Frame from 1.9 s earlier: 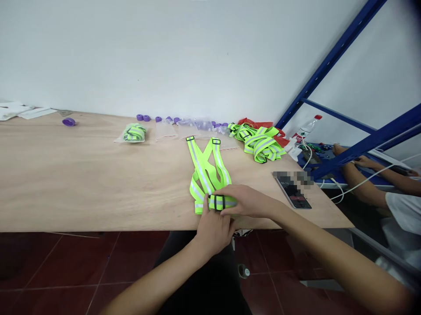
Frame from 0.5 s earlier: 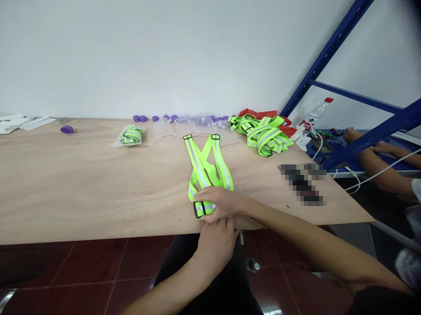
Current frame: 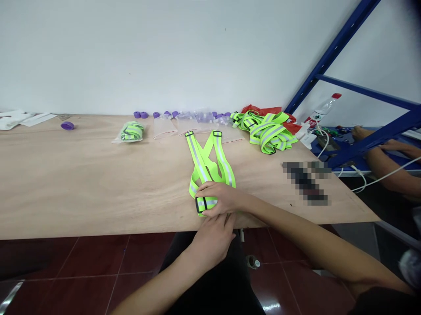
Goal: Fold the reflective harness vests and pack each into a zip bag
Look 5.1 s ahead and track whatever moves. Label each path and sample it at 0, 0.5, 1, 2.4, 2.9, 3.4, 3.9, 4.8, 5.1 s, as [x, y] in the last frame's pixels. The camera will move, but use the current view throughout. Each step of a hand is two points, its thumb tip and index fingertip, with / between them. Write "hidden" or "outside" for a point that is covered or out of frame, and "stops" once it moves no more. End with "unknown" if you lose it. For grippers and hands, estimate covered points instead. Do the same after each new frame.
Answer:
neon yellow reflective harness vest: [210, 177] [210, 176] [210, 177] [214, 192] [217, 188] [216, 183] [216, 184] [214, 193] [215, 194]
left hand: [232, 234]/[236, 212] [202, 215]/[208, 212] [205, 214]/[209, 206] [204, 229]/[216, 207] [214, 217]/[205, 207] [214, 185]/[208, 189] [214, 187]/[210, 171] [209, 197]/[213, 187] [208, 201]/[213, 189]
right hand: [202, 213]/[194, 203] [201, 213]/[195, 203] [198, 221]/[192, 190] [225, 234]/[218, 216] [230, 214]/[224, 207] [223, 188]/[223, 187] [222, 191]/[218, 181] [221, 234]/[214, 197] [221, 230]/[211, 204]

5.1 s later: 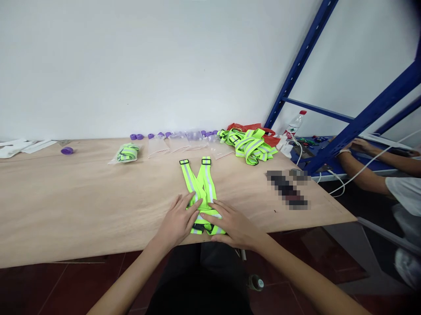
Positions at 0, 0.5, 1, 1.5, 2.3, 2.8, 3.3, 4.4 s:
left hand: [197, 213]/[202, 201] [202, 226]/[207, 203] [199, 247]/[208, 212] [203, 237]/[205, 216] [205, 189]/[203, 196] [202, 202]/[200, 202] [206, 224]/[203, 207] [205, 187]/[196, 202]
right hand: [211, 240]/[201, 216] [213, 246]/[200, 220] [212, 245]/[199, 222] [210, 238]/[206, 221] [208, 201]/[210, 191] [209, 202]/[212, 206] [210, 222]/[207, 206] [209, 200]/[208, 200]

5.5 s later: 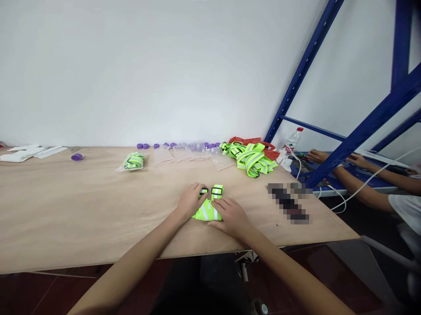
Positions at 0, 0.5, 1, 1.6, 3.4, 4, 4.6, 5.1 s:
neon yellow reflective harness vest: [209, 207] [209, 209] [212, 215] [213, 207] [210, 215] [209, 208] [215, 210] [228, 210]
left hand: [206, 193]/[207, 190] [208, 221]/[208, 206] [210, 224]/[208, 221] [207, 195]/[202, 197] [203, 209]/[199, 215] [204, 211]/[197, 194] [210, 212]/[201, 191] [167, 169]/[167, 166]
right hand: [208, 221]/[210, 205] [214, 220]/[211, 209] [215, 223]/[213, 218] [214, 195]/[221, 195] unknown

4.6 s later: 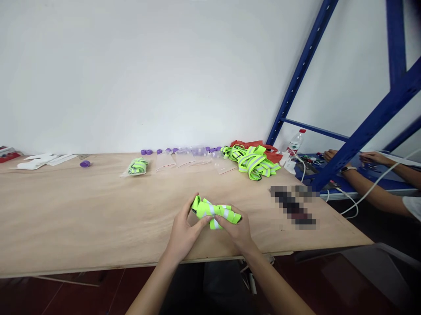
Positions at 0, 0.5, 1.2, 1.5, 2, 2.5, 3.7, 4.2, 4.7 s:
neon yellow reflective harness vest: [215, 213] [228, 214] [221, 212] [217, 218] [215, 221] [208, 230] [195, 217] [196, 210] [196, 209]
clear plastic zip bag: [165, 161] [166, 161] [195, 186] [188, 186] [193, 200] [195, 205] [187, 210] [194, 211] [196, 213]
left hand: [210, 215]/[201, 194] [169, 173]/[169, 170] [187, 193]/[195, 180] [196, 211]/[213, 191] [207, 232]/[209, 211] [199, 227]/[204, 224] [200, 216]/[200, 209] [204, 217]/[205, 211] [203, 218]/[205, 214]
right hand: [215, 215]/[215, 209] [230, 214]/[229, 208] [223, 222]/[217, 210] [223, 225]/[208, 218] [221, 231]/[209, 221] [214, 243]/[202, 234] [210, 242]/[202, 222] [209, 244]/[205, 245] [213, 248]/[205, 244]

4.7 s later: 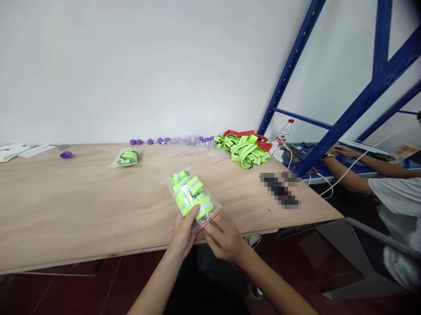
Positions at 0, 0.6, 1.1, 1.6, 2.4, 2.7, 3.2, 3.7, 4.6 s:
neon yellow reflective harness vest: [191, 195] [185, 194] [198, 198] [205, 199] [207, 195] [206, 197] [206, 201] [204, 202] [209, 205]
clear plastic zip bag: [192, 199] [186, 200] [199, 204] [206, 203] [208, 195] [207, 195] [206, 199] [205, 199] [209, 203]
left hand: [199, 203]/[200, 200] [193, 208]/[193, 201] [206, 217]/[206, 210] [197, 211]/[188, 191] [193, 202]/[196, 199] [189, 180]/[192, 183] [190, 182]/[190, 185] [188, 183]/[189, 185] [202, 188]/[201, 191]
right hand: [209, 230]/[201, 227] [206, 242]/[198, 239] [209, 215]/[205, 217] [221, 213]/[219, 196] [231, 203]/[225, 202] [233, 187]/[229, 188] [226, 183]/[225, 185] [224, 184]/[224, 185] [225, 188]/[224, 193]

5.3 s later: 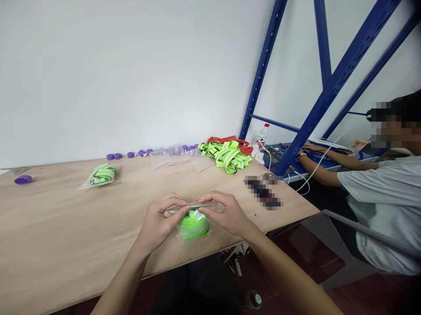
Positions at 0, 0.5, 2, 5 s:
neon yellow reflective harness vest: [194, 224] [193, 224] [137, 156] [132, 166]
clear plastic zip bag: [194, 222] [193, 222] [136, 156] [132, 166]
neon yellow reflective harness vest: [232, 157] [232, 157] [232, 157] [166, 151]
left hand: [189, 206]/[191, 209] [190, 209]/[193, 212] [126, 157]/[129, 158] [117, 132]/[117, 146]
right hand: [199, 207]/[196, 206] [201, 207]/[198, 207] [215, 198]/[211, 192] [229, 103]/[236, 100]

